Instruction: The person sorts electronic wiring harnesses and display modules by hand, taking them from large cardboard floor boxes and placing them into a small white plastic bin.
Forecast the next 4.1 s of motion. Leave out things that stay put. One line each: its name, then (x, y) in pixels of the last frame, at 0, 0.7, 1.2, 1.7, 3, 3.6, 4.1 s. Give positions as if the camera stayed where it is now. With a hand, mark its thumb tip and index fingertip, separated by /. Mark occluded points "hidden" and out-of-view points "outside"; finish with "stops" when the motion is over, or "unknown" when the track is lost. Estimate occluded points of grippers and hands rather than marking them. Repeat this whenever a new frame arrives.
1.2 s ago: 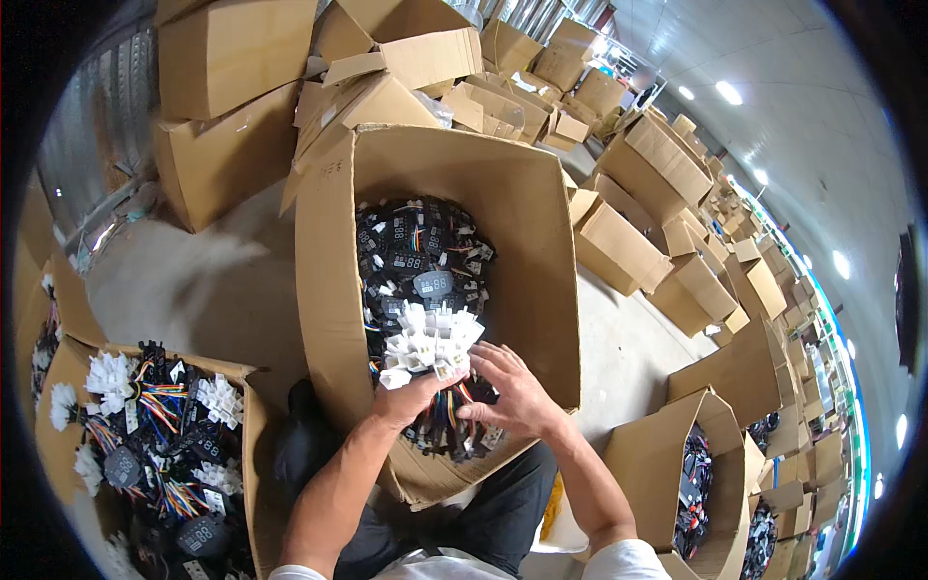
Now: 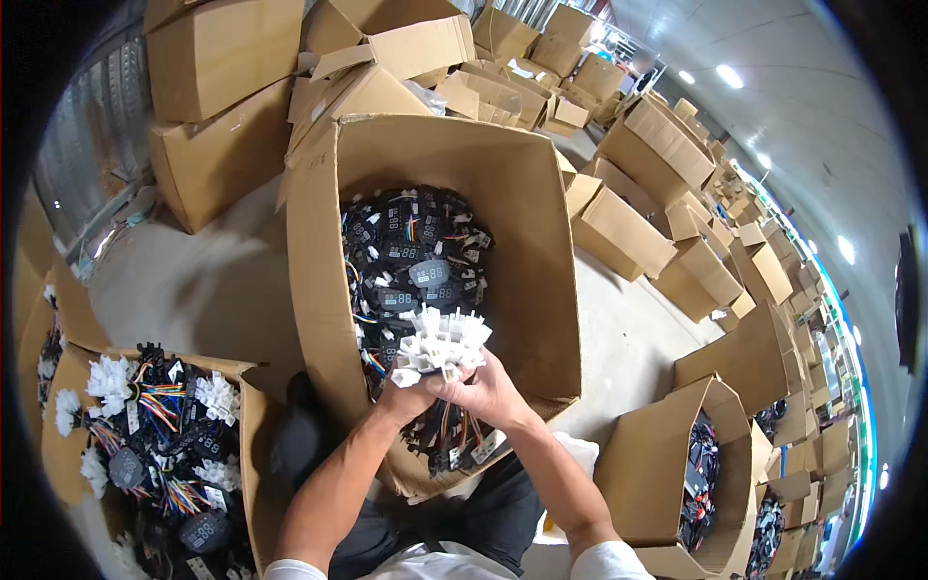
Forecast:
bundle of display modules with colored wires and white connectors: (442, 374) (459, 382) (448, 385) (440, 392) (442, 458) (439, 445) (434, 440)
left hand: (461, 370)/(463, 352) (475, 391)/(479, 366) (473, 387)/(477, 359) (433, 355)/(442, 356) (428, 430)/(429, 418) (425, 418)/(430, 416) (428, 418)/(426, 414)
right hand: (433, 388)/(438, 339) (437, 402)/(442, 355) (435, 398)/(442, 349) (518, 427)/(509, 397) (600, 501)/(583, 470) (547, 496)/(549, 494) (554, 494)/(549, 496)

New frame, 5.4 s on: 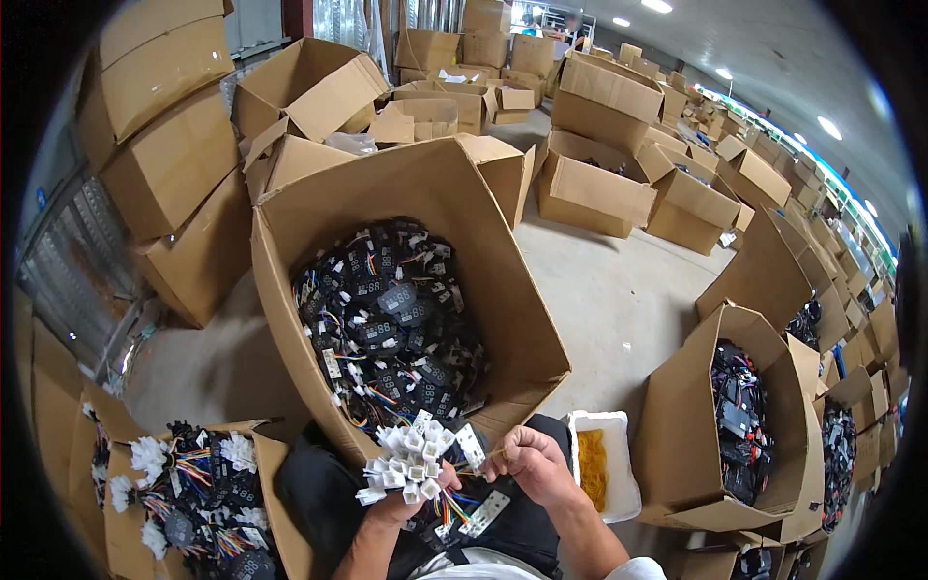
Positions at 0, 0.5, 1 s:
bundle of display modules with colored wires and white connectors: (432, 481) (453, 471) (444, 437)
yellow rubber band: (486, 457) (511, 432) (454, 470)
left hand: (453, 474)/(448, 476) (469, 470)/(465, 449) (461, 433)/(462, 419)
right hand: (513, 450)/(514, 459) (576, 441)/(500, 417) (488, 524)/(469, 470)

